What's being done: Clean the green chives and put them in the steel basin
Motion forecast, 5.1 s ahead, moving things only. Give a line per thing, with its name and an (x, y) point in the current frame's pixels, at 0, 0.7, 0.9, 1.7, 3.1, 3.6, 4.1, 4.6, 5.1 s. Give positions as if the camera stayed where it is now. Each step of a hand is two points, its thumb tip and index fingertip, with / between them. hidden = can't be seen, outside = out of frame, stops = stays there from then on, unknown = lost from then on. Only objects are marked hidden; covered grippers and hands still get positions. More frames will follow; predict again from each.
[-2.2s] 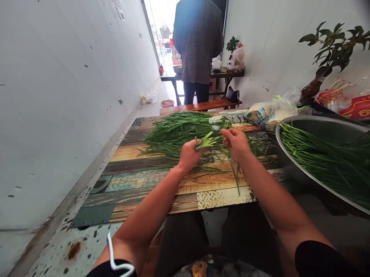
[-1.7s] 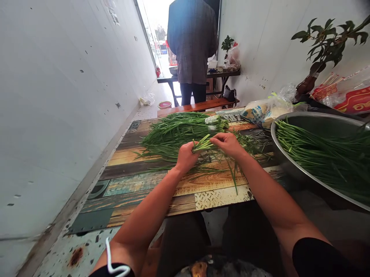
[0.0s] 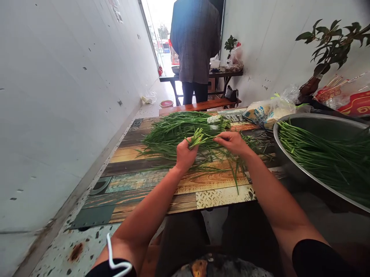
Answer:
left hand: (199, 141)/(200, 141) (206, 145)/(203, 147) (206, 145)/(202, 149) (207, 147)/(203, 150) (207, 146)/(205, 147) (207, 147)/(205, 148) (205, 145)/(203, 146) (206, 147)/(204, 148) (207, 147)/(204, 149)
right hand: (214, 140)/(214, 142) (210, 140)/(207, 141) (208, 144)/(204, 143) (207, 142)/(209, 146) (208, 140)/(209, 143) (207, 139)/(210, 143) (211, 133)/(210, 140) (205, 142)/(212, 147) (208, 138)/(211, 143)

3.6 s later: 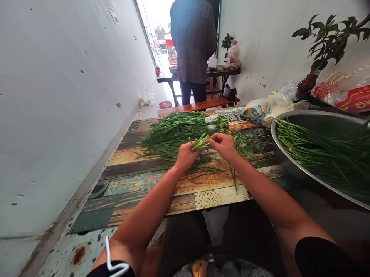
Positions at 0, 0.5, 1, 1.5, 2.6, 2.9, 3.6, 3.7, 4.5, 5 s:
small bunch of green chives: (197, 144) (195, 142) (196, 143) (196, 143) (185, 138) (193, 142) (195, 144) (196, 144) (192, 141) (191, 140)
left hand: (205, 147)/(203, 148) (203, 145)/(202, 146) (205, 147)/(203, 148) (205, 148)/(203, 149) (196, 138)/(195, 139) (202, 144)/(201, 141) (205, 147)/(203, 149) (205, 147)/(204, 148) (201, 142)/(200, 141) (200, 141)/(198, 146)
right hand: (205, 139)/(208, 143) (209, 133)/(209, 140) (203, 142)/(210, 147) (206, 138)/(209, 142) (214, 144)/(217, 145) (207, 142)/(207, 143) (207, 141)/(205, 140) (206, 140)/(206, 141) (226, 142)/(225, 143) (227, 144)/(226, 145)

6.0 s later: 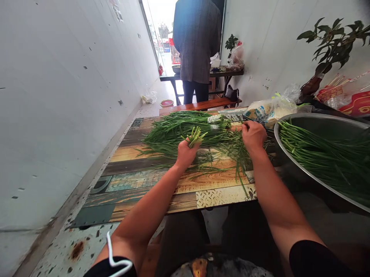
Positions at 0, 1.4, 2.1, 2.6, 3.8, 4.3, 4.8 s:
left hand: (202, 140)/(200, 140) (203, 141)/(200, 141) (201, 140)/(201, 140) (206, 144)/(203, 146) (204, 146)/(203, 149) (204, 144)/(202, 150) (204, 146)/(201, 152)
right hand: (242, 126)/(241, 126) (231, 137)/(230, 137) (227, 129)/(230, 129) (212, 137)/(215, 136) (221, 131)/(221, 132) (208, 139)/(209, 144) (211, 142)/(207, 142)

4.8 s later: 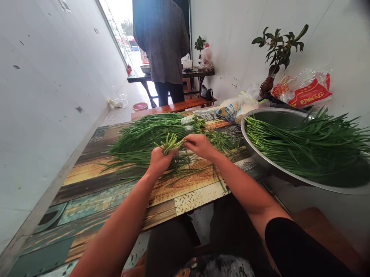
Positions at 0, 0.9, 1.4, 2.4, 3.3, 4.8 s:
left hand: (178, 148)/(176, 155) (180, 149)/(176, 155) (177, 147)/(175, 154) (180, 149)/(178, 153) (179, 149)/(176, 154) (171, 145)/(173, 144)
right hand: (185, 144)/(181, 144) (181, 148)/(180, 146) (195, 125)/(198, 133) (182, 142)/(184, 144) (183, 147)/(185, 147) (185, 141)/(187, 140)

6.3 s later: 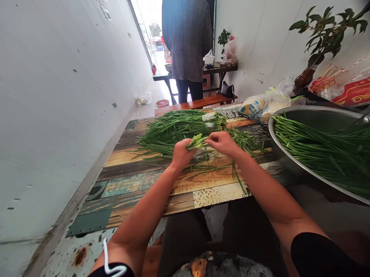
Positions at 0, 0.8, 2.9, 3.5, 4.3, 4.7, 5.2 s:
small bunch of green chives: (194, 143) (190, 143) (191, 142) (186, 139) (182, 138) (184, 140) (194, 141)
left hand: (199, 145)/(197, 147) (190, 143)/(192, 139) (197, 144)/(197, 145) (194, 138)/(194, 142) (189, 136)/(188, 137) (189, 137)/(188, 137) (193, 144)/(195, 143)
right hand: (205, 142)/(208, 145) (226, 125)/(226, 133) (215, 127)/(216, 136) (222, 130)/(220, 131) (220, 139)/(218, 140) (222, 145)/(221, 146) (214, 140)/(215, 140)

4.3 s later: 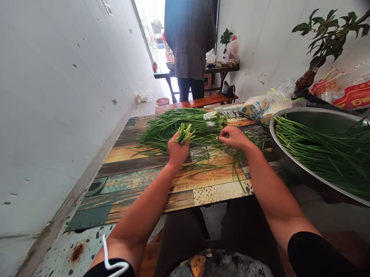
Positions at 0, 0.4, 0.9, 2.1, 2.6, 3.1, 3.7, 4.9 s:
small bunch of green chives: (183, 136) (185, 138) (194, 140) stops
left hand: (190, 134)/(189, 135) (190, 135)/(189, 135) (194, 142)/(195, 141) (196, 144)/(196, 145) stops
right hand: (220, 138)/(219, 139) (222, 145)/(221, 145) (215, 138)/(216, 139) (211, 140)/(210, 143) (209, 136)/(212, 144) (220, 130)/(219, 131) (214, 133)/(217, 136) (208, 138)/(208, 144)

